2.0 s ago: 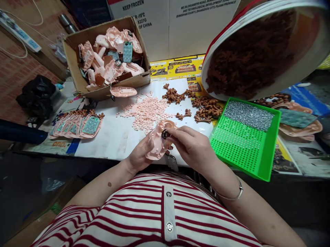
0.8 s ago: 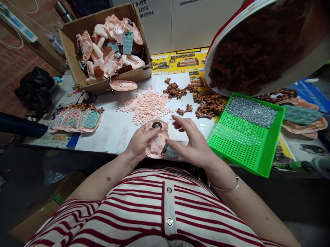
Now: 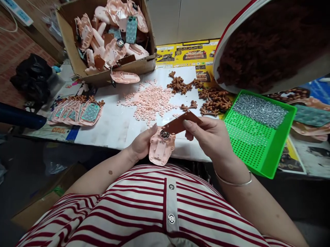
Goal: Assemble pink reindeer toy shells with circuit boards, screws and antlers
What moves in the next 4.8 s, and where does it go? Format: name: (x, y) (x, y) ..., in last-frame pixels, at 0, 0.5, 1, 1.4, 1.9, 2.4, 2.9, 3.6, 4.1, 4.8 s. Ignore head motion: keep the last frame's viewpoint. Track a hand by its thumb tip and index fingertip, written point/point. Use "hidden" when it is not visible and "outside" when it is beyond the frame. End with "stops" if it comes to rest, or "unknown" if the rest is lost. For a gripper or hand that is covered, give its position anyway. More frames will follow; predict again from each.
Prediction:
pink plastic toy shell: (161, 147) (162, 147) (163, 146) (162, 144) (166, 148) (166, 150) (169, 151) (168, 151) (167, 149) (165, 144)
green and brown circuit board: (181, 123) (174, 122) (183, 124) (184, 127) (181, 130) (178, 127) (178, 129) (181, 130) (180, 137) (168, 145)
left hand: (161, 125)/(171, 132) (181, 142)/(174, 131) (171, 138)/(169, 130) (170, 137)/(168, 130) (174, 139)/(171, 136) (173, 143)/(170, 137) (173, 149)/(173, 139) (171, 146)/(171, 140) (173, 142)/(175, 138) (169, 137)/(173, 132)
right hand: (181, 122)/(183, 132) (174, 119)/(176, 131) (183, 122)/(185, 130) (184, 134)/(189, 121) (171, 130)/(171, 127) (176, 120)/(172, 119) (176, 121)/(172, 120) (178, 127)/(175, 118) (189, 140)/(181, 133) (175, 155)/(166, 151)

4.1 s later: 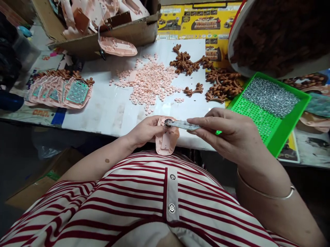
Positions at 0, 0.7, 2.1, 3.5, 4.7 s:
pink plastic toy shell: (167, 137) (165, 131) (165, 135) (165, 132) (170, 116)
green and brown circuit board: (183, 125) (168, 133) (165, 141) (167, 137) (172, 121)
left hand: (174, 129)/(176, 125) (170, 124)/(174, 119) (170, 128)/(176, 122) (171, 128)/(175, 120) (181, 111)/(176, 110)
right hand: (194, 128)/(185, 120) (176, 143)/(166, 139) (176, 122)/(171, 123) (184, 125)/(181, 126) (167, 135)/(169, 118)

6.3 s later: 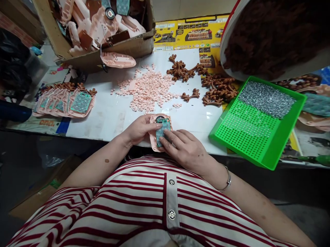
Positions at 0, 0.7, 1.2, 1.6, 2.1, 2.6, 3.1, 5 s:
pink plastic toy shell: (160, 132) (160, 134) (161, 133) (163, 131) (163, 130) (163, 129) (164, 129) (186, 129)
green and brown circuit board: (163, 134) (162, 137) (163, 136) (165, 132) (165, 129) (164, 128) (164, 129) (186, 129)
grey electric screwdriver: (322, 160) (322, 160) (322, 160) (322, 160) hidden hidden hidden outside
left hand: (165, 126)/(169, 122) (164, 128)/(169, 123) (166, 126)/(171, 121) (168, 135)/(170, 118) (172, 133)/(171, 117) (171, 132)/(170, 116) (172, 132)/(170, 116) (198, 132)/(196, 118)
right hand: (164, 147)/(160, 140) (158, 151)/(161, 126) (159, 147)/(161, 124) (159, 145)/(162, 123) (171, 138)/(164, 122) (168, 138)/(163, 122) (169, 137)/(163, 122) outside

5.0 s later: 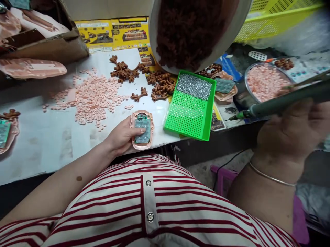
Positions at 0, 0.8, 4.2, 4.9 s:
pink plastic toy shell: (142, 130) (149, 127) stops
green and brown circuit board: (142, 130) (150, 126) stops
grey electric screwdriver: (289, 102) (291, 77) (200, 76) (281, 85)
left hand: (151, 129)/(149, 116) (157, 124)/(155, 112) (159, 126)/(159, 113) (158, 126)/(155, 115)
right hand: (312, 92)/(301, 88) (226, 83)/(216, 80) (150, 94)/(148, 94) (229, 87)/(234, 80)

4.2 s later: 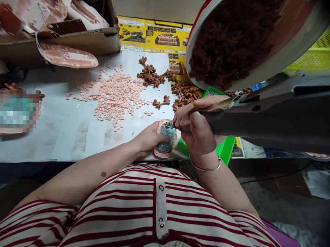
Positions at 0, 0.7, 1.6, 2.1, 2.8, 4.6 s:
pink plastic toy shell: (166, 139) (165, 137) (166, 137) (166, 137) (167, 138) (112, 132)
green and brown circuit board: (166, 139) (166, 137) (167, 137) (167, 137) (167, 138) (112, 134)
grey electric screwdriver: (263, 118) outside outside hidden hidden hidden
left hand: (176, 141)/(177, 126) (174, 140)/(172, 127) (175, 141)/(173, 126) (174, 143)/(175, 127) (174, 144)/(176, 126) (116, 133)/(121, 120)
right hand: (188, 116)/(180, 112) (278, 129)/(283, 121) (247, 124)/(248, 118) (260, 189)/(268, 170) (222, 183)/(229, 172) (179, 142)/(178, 127)

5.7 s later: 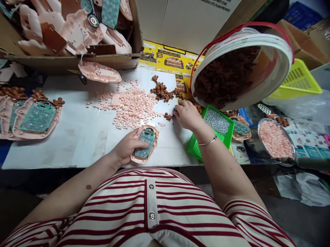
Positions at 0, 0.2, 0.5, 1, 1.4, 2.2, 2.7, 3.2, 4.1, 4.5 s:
pink plastic toy shell: (144, 144) (144, 142) (150, 144) (150, 146) (150, 145) (151, 149) (150, 149) (150, 149) (66, 127) (41, 116)
green and brown circuit board: (145, 145) (144, 143) (150, 145) (151, 146) (151, 145) (151, 149) (150, 150) (150, 150) (69, 127) (48, 114)
brown plastic antler piece: (170, 116) (171, 118) (168, 118) (161, 127) (161, 128) (162, 131) (161, 132) (160, 132) (70, 104) (56, 105)
left hand: (152, 146)/(154, 133) (151, 143)/(152, 130) (157, 147)/(160, 135) (158, 149)/(159, 135) (158, 149)/(159, 136) (157, 154)/(161, 141) (156, 154)/(160, 143) (156, 153)/(158, 143) (77, 126)/(67, 107) (60, 113)/(44, 96)
right hand: (173, 112)/(172, 110) (175, 114)/(175, 113) (173, 121)/(172, 121) (164, 131)/(165, 132) (164, 132)/(165, 132) (163, 128)/(160, 125) (160, 131)/(158, 131) (159, 126)/(156, 126) (163, 140)/(162, 139) (158, 143)/(158, 144)

